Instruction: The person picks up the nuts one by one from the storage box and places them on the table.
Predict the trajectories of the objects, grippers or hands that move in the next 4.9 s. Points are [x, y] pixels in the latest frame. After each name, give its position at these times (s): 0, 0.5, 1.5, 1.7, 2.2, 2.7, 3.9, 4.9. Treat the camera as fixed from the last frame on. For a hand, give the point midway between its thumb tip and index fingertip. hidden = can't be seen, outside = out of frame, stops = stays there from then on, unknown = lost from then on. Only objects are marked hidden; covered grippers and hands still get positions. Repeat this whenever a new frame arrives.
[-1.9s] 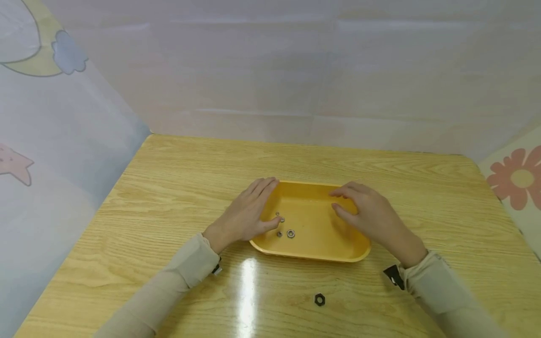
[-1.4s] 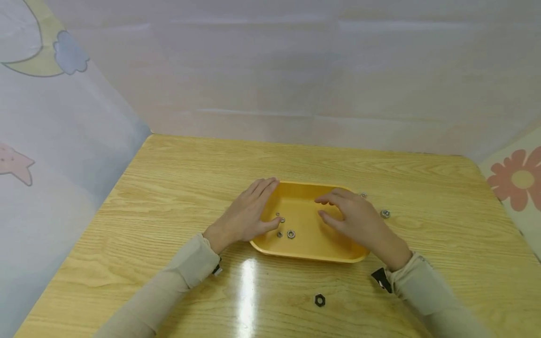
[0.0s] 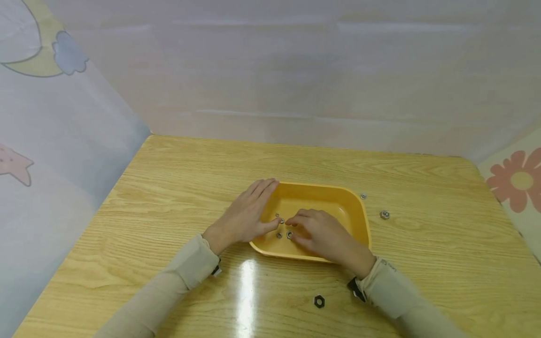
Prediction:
large silver nut: [290, 235] [290, 236] [290, 234] [291, 233] [292, 232] [294, 232] [311, 230] [329, 229]
right hand: [294, 232] [295, 239] [294, 238] [297, 236] [299, 236] [300, 235] [316, 234] [335, 233]

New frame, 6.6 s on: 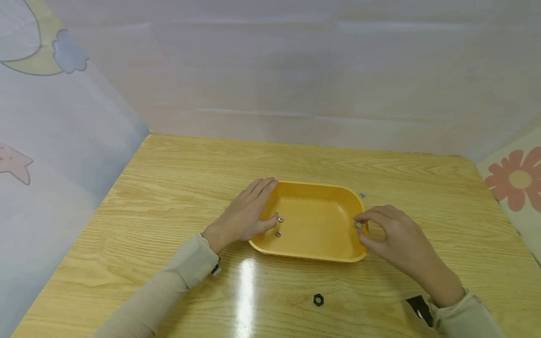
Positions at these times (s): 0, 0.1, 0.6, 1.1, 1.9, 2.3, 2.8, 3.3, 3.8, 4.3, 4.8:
large silver nut: [358, 225] [362, 225] [377, 226] [386, 229] [398, 231] [404, 231] [414, 234] [420, 239] [422, 241] stops
right hand: [365, 229] [368, 229] [382, 231] [391, 234] [404, 235] [410, 236] [417, 239] [423, 244] [425, 246] stops

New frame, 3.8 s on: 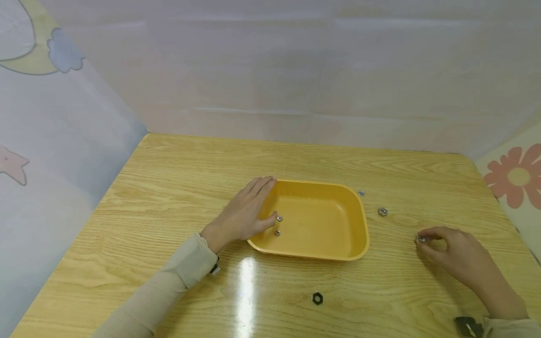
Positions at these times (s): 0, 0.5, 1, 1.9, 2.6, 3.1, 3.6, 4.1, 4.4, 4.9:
right hand: [424, 244] [424, 246] [425, 246] [421, 235] [402, 222] [389, 213] [376, 206] [364, 202] [356, 200] [342, 199]

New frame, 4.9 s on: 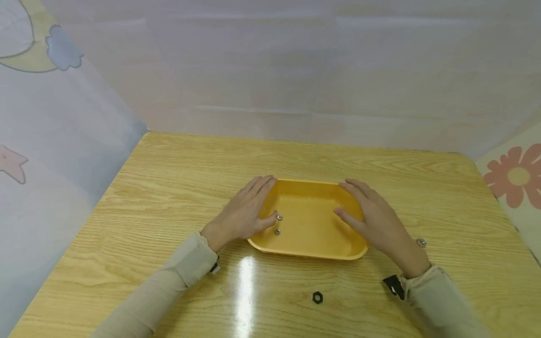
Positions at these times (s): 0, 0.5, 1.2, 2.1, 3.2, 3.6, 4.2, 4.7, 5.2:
left hand: [282, 196] [282, 196] [288, 201] [285, 206] [281, 213] [279, 214] [279, 215] [283, 213] [287, 211]
right hand: [343, 198] [331, 202] stops

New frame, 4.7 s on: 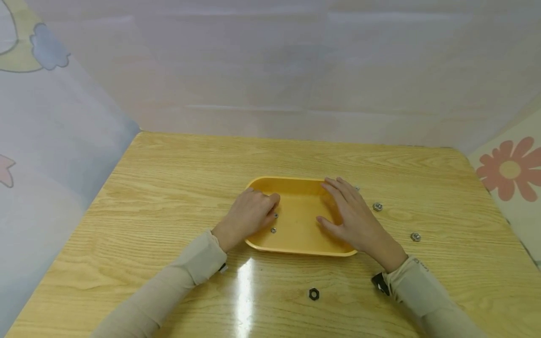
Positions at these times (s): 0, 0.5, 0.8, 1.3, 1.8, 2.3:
tiny silver nut: hidden [274, 207] [274, 208] [274, 206] [270, 203] [261, 193]
left hand: [279, 211] [282, 209] [282, 210] [281, 209] [278, 205] [269, 194]

